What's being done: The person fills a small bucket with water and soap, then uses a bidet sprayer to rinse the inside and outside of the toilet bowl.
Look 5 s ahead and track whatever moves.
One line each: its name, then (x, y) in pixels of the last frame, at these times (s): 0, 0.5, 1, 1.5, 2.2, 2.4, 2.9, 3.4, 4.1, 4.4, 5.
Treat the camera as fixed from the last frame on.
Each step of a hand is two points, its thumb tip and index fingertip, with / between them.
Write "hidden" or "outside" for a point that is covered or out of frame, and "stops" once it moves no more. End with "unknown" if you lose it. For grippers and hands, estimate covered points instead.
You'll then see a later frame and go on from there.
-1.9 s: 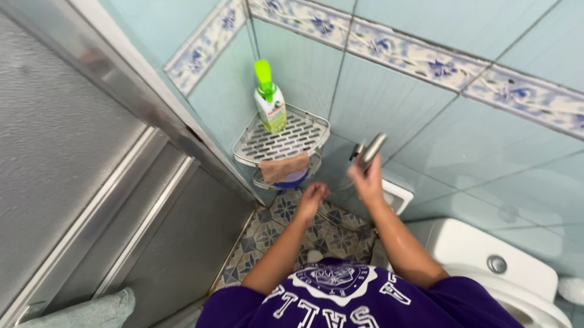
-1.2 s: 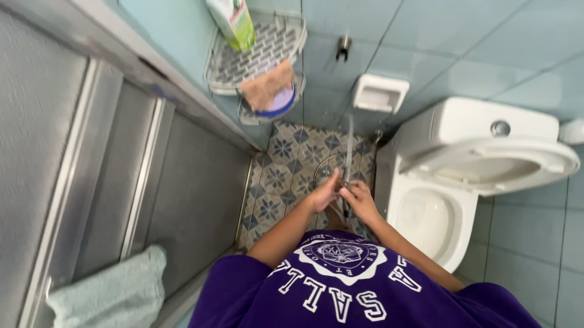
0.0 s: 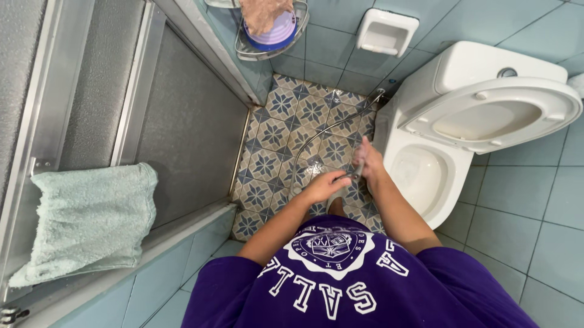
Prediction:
chrome bidet sprayer: (350, 176) (330, 159) (369, 147) (416, 144) (442, 161) (426, 185) (408, 201) (438, 216) (399, 231) (414, 229) (413, 226)
left hand: (350, 181)/(347, 176) (333, 155)/(328, 148) (363, 162)/(363, 148) (365, 152)/(366, 145) (358, 121)/(369, 120) (348, 151)/(355, 152) (340, 168)/(346, 169) (354, 174)/(358, 174) (378, 196)/(383, 197) (387, 203)/(392, 203) (372, 214)/(377, 211)
right hand: (364, 131)/(360, 144) (337, 154)/(325, 153) (372, 153)/(364, 152) (421, 151)/(413, 154) (435, 167)/(422, 168) (428, 190)/(414, 192) (409, 208)/(399, 211) (433, 224)/(421, 226) (404, 241)/(398, 244) (418, 240)/(414, 247) (419, 231)/(417, 238)

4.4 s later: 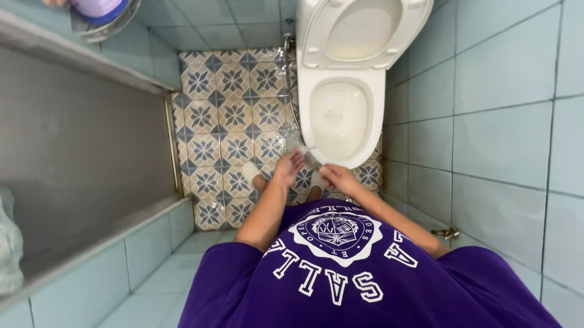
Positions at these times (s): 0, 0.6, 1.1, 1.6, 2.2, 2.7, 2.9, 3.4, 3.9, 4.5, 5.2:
chrome bidet sprayer: (315, 164) (310, 162) (360, 138) (376, 84) (383, 124) (415, 102) (385, 77) (371, 16) outside (395, 27) (415, 67)
white toilet lid and seat: (362, 26) (362, 26) (362, 26) (370, 21) (359, 87) (353, 96) (358, 88) (363, 54) (366, 42) (367, 44) (367, 61)
left hand: (294, 148)/(302, 147) (284, 164)/(291, 160) (310, 129)/(318, 125) (364, 14)/outside (347, 125)/(363, 101) (342, 138)/(358, 118) (345, 123)/(362, 101) (354, 68)/(366, 45) (357, 35)/(364, 10) (355, 45)/(362, 21) (353, 68)/(363, 46)
right hand: (319, 174)/(322, 183) (315, 165)/(319, 172) (358, 146)/(352, 153) (380, 92)/(366, 100) (393, 128)/(382, 138) (405, 106)/(393, 117) (391, 82)/(381, 93) (386, 22)/(375, 36) (404, 14)/(388, 27) (395, 31)/(382, 46) (413, 76)/(400, 83)

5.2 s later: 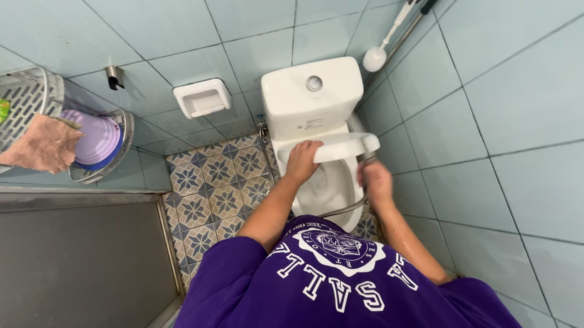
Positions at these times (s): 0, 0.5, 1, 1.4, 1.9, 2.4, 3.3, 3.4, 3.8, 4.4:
chrome bidet sprayer: (369, 158) (410, 170) (346, 194) (345, 177) (398, 146) (383, 164) (331, 182) (347, 168) (400, 150) (393, 160)
right hand: (369, 166)/(360, 172) (407, 178)/(397, 181) (352, 198)/(348, 196) (344, 188)/(340, 180) (393, 155)/(385, 158) (383, 172)/(374, 177) (332, 189)/(332, 187) (345, 177)/(342, 176) (394, 159)/(386, 160) (392, 167)/(384, 171)

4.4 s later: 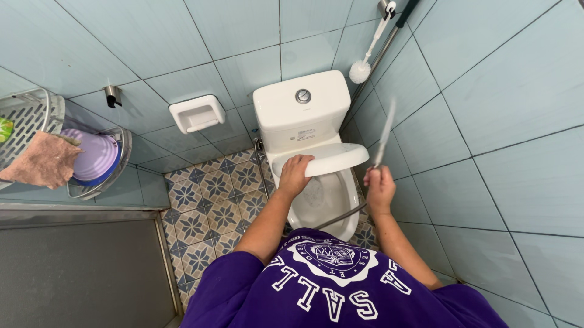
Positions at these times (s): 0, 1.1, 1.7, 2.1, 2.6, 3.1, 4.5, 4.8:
chrome bidet sprayer: (377, 162) (377, 157) (321, 192) (325, 182) (357, 173) (338, 193) (337, 189) (311, 200)
right hand: (377, 169)/(370, 173) (374, 163)/(374, 164) (333, 193)/(333, 196) (331, 188)/(332, 199) (354, 181)/(352, 188) (343, 200)/(341, 205) (340, 195)/(338, 199) (316, 206)/(320, 211)

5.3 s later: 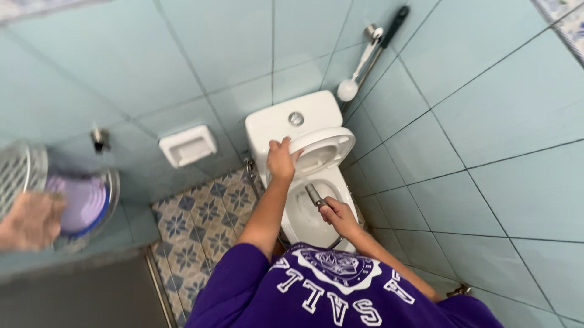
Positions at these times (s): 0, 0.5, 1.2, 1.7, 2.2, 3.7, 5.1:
chrome bidet sprayer: (318, 200) (360, 191) outside (395, 312) outside (263, 327) outside
left hand: (303, 152)/(289, 138) (345, 195)/(348, 187) outside/(382, 324) (390, 321)/(382, 313) outside outside (187, 304)/(191, 316)
right hand: (321, 207)/(321, 213) (358, 198)/(352, 197) (452, 287)/(441, 295) (423, 322)/(410, 321) outside outside outside

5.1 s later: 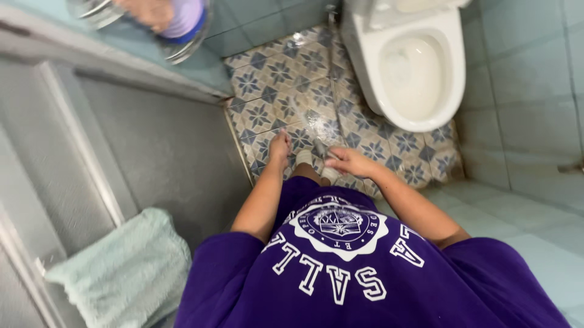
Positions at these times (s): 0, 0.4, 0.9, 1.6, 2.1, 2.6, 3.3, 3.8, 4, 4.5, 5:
chrome bidet sprayer: (324, 151) (287, 146) (364, 164) (395, 220) (316, 222) (405, 169) (510, 152) (461, 90) (387, 89) outside outside
left hand: (283, 126)/(287, 137) (276, 142)/(281, 146) (286, 115)/(286, 120) (364, 140)/(360, 143) (350, 110)/(344, 111) (384, 115)/(381, 118) (401, 122)/(400, 124) (372, 100)/(373, 103) (374, 87)/(379, 87) (405, 2)/(412, 7) outside
right hand: (326, 166)/(332, 166) (287, 149)/(299, 151) (361, 159)/(358, 164) (397, 216)/(390, 212) (321, 219)/(318, 214) (394, 163)/(390, 165) (499, 149)/(500, 143) (446, 96)/(439, 96) (393, 95)/(391, 90) outside outside

